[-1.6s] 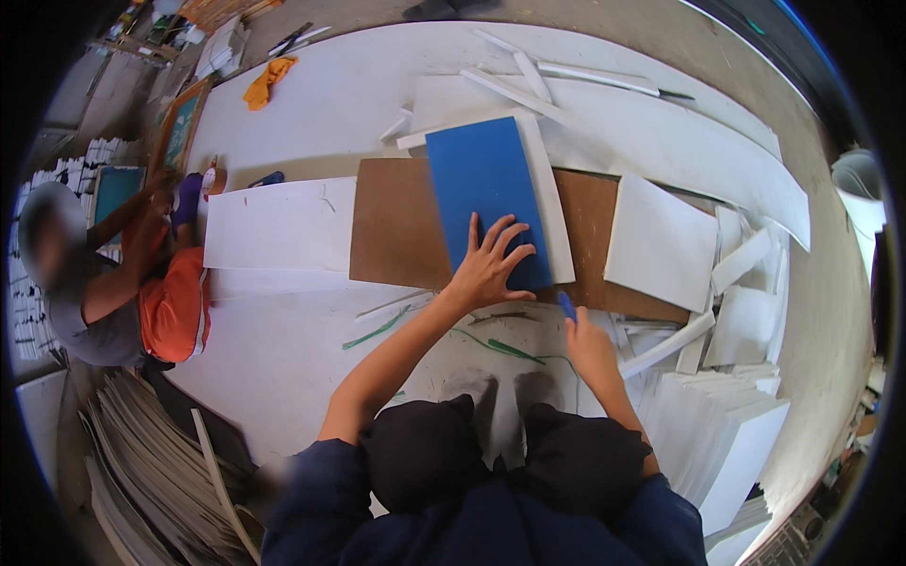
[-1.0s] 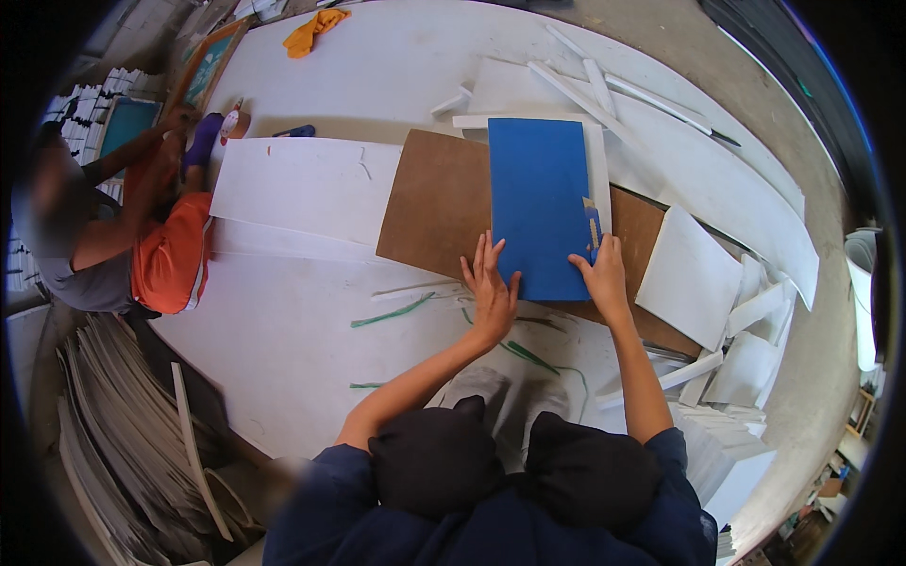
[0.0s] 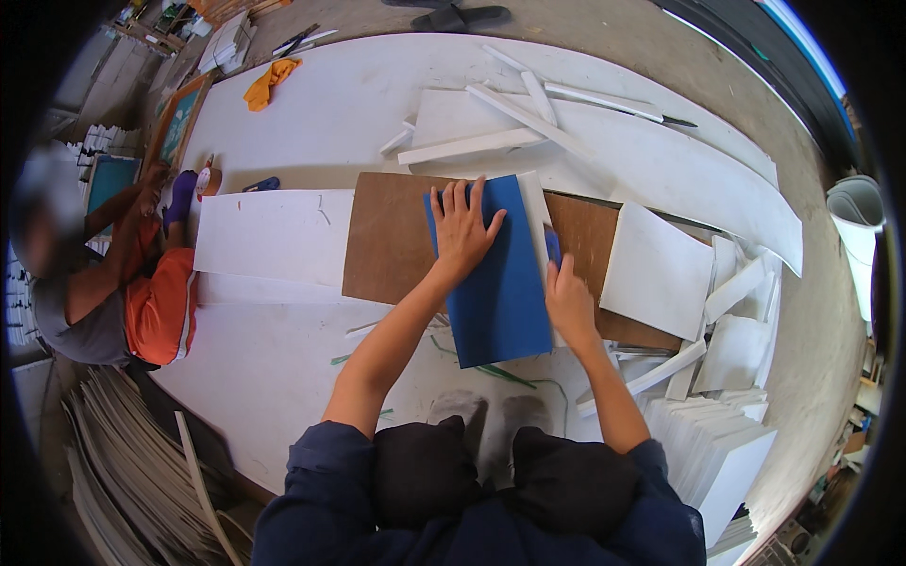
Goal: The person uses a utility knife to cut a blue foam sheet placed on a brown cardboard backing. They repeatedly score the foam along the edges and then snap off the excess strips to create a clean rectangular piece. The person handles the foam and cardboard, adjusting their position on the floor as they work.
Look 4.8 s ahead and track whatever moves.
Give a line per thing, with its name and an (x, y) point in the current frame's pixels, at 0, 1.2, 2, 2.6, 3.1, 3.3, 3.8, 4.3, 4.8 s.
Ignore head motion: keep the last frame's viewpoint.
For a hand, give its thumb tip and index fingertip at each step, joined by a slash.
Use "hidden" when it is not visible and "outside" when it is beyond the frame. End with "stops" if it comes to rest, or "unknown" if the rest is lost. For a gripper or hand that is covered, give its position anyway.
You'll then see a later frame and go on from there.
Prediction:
blue utility knife: (553, 249) (558, 291) (523, 191) (552, 327) (535, 190) (523, 188) (549, 313) (542, 203) (543, 224)
rectangular white foam sheet stack: (537, 226) (539, 250) (553, 300) (546, 255) (557, 287) (552, 287) (543, 249) (556, 287) (554, 287)
left hand: (500, 211)/(484, 179) (507, 215)/(506, 183) (515, 217)/(508, 183) stops
right hand: (544, 268)/(560, 270) (562, 305)/(570, 298) (518, 214)/(533, 196) (551, 334)/(558, 329) (535, 204)/(547, 201) (524, 194)/(532, 192) (549, 319)/(556, 315) (544, 220)/(555, 217) (524, 204)/(533, 204)

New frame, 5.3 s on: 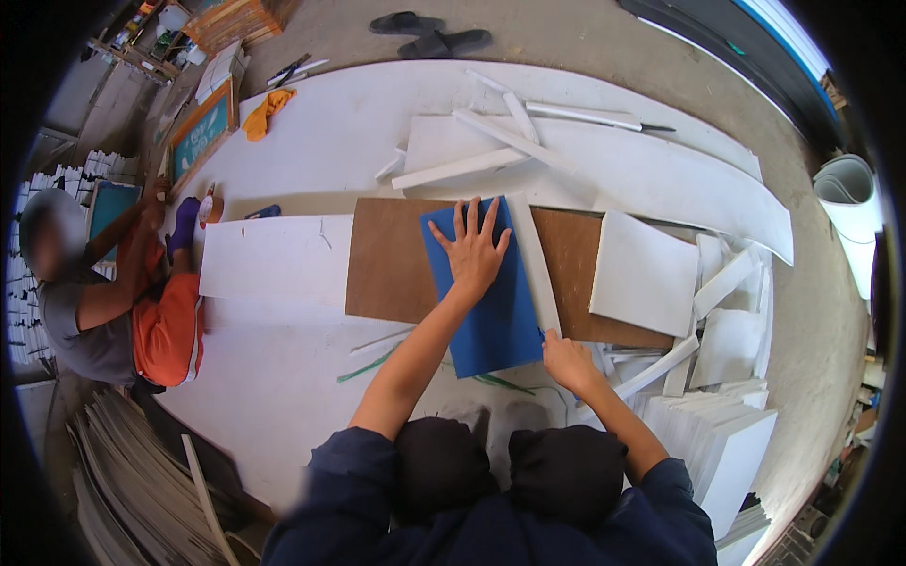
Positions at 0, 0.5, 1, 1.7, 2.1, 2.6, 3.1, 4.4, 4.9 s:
blue rectangular sheet: (483, 290) (483, 291) (483, 291) (476, 281) (474, 240) (475, 229) stops
blue utility knife: (544, 338) (519, 227) (533, 268) (539, 335) (543, 303) (548, 321) (546, 328) (534, 283) (540, 316)
rectangular white foam sheet stack: (534, 266) (541, 303) (543, 311) (531, 264) (527, 220) stops
left hand: (506, 233)/(495, 202) (506, 237)/(494, 205) (504, 235)/(493, 204) (509, 333)/(513, 308) (510, 328)/(519, 296) (511, 311)/(518, 282) stops
right hand: (546, 345)/(553, 344) (510, 219)/(518, 213) (525, 258)/(526, 257) (545, 347)/(549, 344) (541, 300)/(545, 296) (546, 314)/(549, 308) (543, 338)/(551, 335) (539, 297)/(542, 291) (541, 323)/(547, 319)

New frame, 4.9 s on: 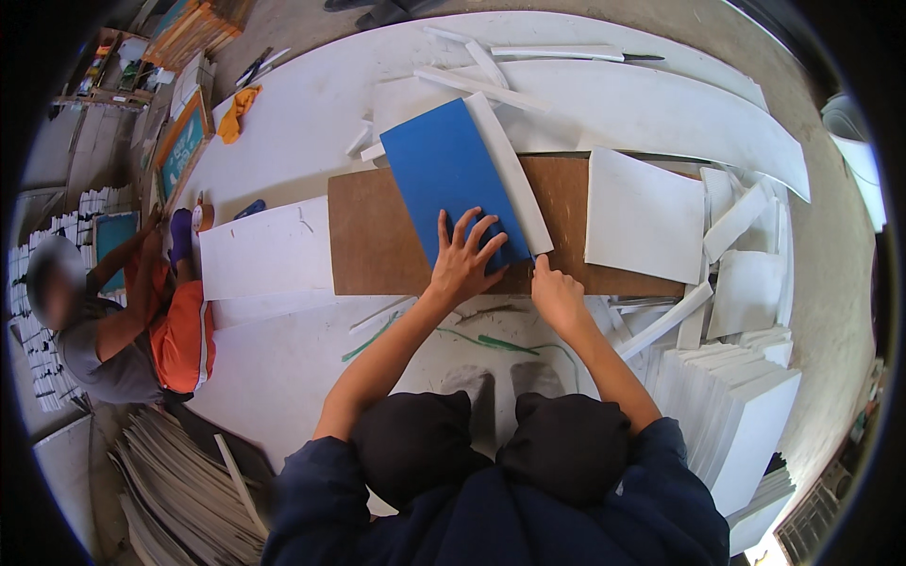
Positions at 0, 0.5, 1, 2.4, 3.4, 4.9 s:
blue rectangular sheet: (453, 184) (448, 183) (447, 184) (460, 194) (456, 168) (382, 222)
blue utility knife: (537, 269) (542, 250) (522, 226) (564, 215) (606, 123) (652, 206)
rectangular white foam sheet stack: (508, 171) (503, 169) (502, 159) (513, 171) (540, 162) (467, 235)
left hand: (501, 268)/(502, 239) (500, 269)/(500, 239) (501, 271)/(502, 241) (428, 214)/(416, 224) (414, 201)/(416, 182) (551, 170)/(530, 139)
right hand: (537, 276)/(544, 271) (542, 263)/(551, 261) (524, 236)/(533, 234) (539, 213)/(558, 202) (568, 95)/(588, 80) (646, 221)/(644, 155)

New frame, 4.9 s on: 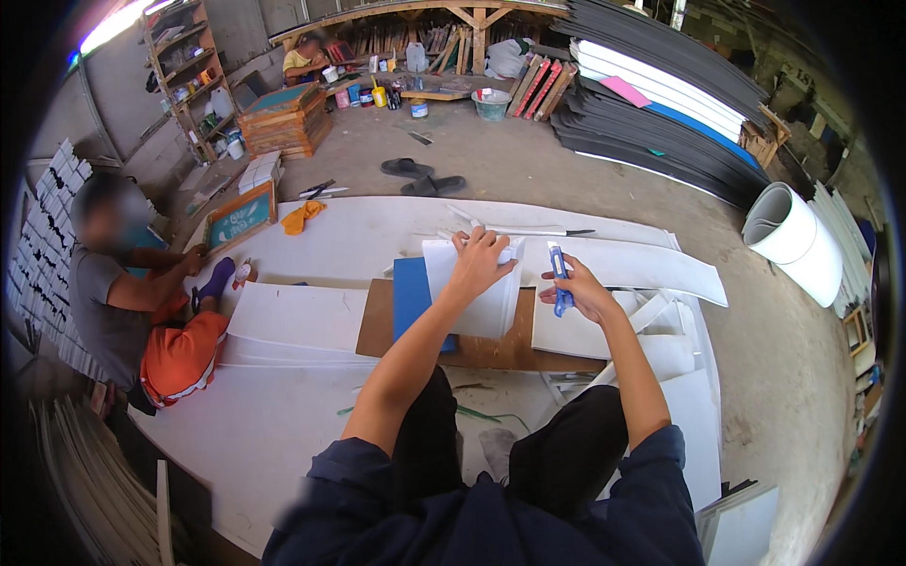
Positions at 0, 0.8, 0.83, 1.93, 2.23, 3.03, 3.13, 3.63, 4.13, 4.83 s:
blue utility knife: (561, 279) (575, 270) (573, 271) (553, 299) (547, 300) (530, 279) (531, 278) (529, 280) (527, 287) (518, 333)
rectangular white foam sheet stack: (471, 293) (486, 291) (485, 290) (506, 300) (502, 300) (484, 301) stops
left hand: (513, 263)/(505, 247) (532, 269)/(526, 252) (532, 269)/(526, 252) (537, 278)/(538, 264) (532, 276)/(532, 262) (515, 277)/(516, 264) (515, 277)/(516, 263) (516, 274)/(516, 260) (518, 277)/(516, 263) (522, 267)/(518, 253)
right hand: (556, 281)/(557, 258) (573, 287)/(575, 283) (571, 289)/(573, 286) (550, 321)/(558, 323) (545, 320)/(553, 322) (528, 300)/(536, 300) (528, 299)/(537, 298) (531, 300)/(534, 300) (531, 304)/(534, 304) (521, 348)/(526, 351)

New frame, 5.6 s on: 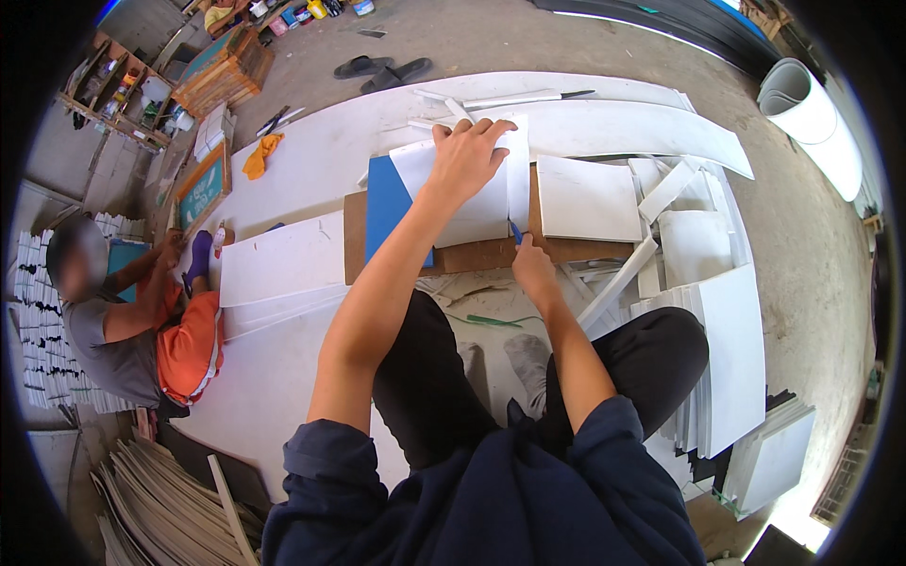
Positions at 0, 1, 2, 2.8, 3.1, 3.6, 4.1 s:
rectangular white foam sheet stack: (464, 191) (463, 180) (460, 187) (462, 182) (461, 181) (455, 179) (433, 148)
white foam offcut strip: hidden hidden hidden hidden hidden (514, 174) (542, 137)
left hand: (503, 153)/(511, 131) (504, 155)/(506, 140) (505, 168)/(506, 150) (500, 165)/(507, 147) (501, 166)/(510, 150) (498, 152)/(506, 130) (373, 108)/(367, 104)

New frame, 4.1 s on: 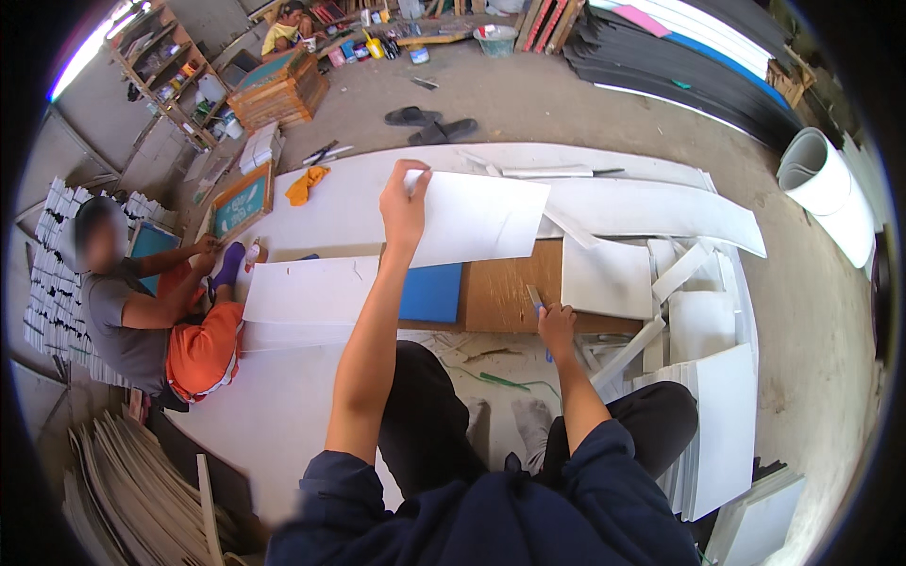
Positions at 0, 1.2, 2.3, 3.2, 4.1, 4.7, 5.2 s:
blue rectangular sheet: (429, 291) (429, 291) (429, 291) (429, 291) (444, 264) (516, 274) (553, 288)
blue utility knife: (541, 314) (541, 342) (541, 342) (541, 342) (576, 305) (612, 278) (614, 265)
rectangular white foam sheet stack: (474, 219) (534, 198) (718, 422) (724, 416) stops
square white foam piece: (607, 276) (607, 276) (607, 276) (607, 276) (607, 276) (634, 264) (669, 269)
left hand: (427, 174)/(422, 169) (448, 194)/(436, 179) (715, 364)/(725, 337) (585, 253)/(590, 244) (444, 307)/(407, 285) (484, 314)/(474, 267) (520, 300)/(526, 257)
right hand: (542, 305)/(553, 307) (631, 189)/(643, 180) (718, 490)/(732, 495) (632, 315)/(629, 311) (570, 311)/(584, 289) (598, 294)/(623, 273) (613, 273)/(625, 255)

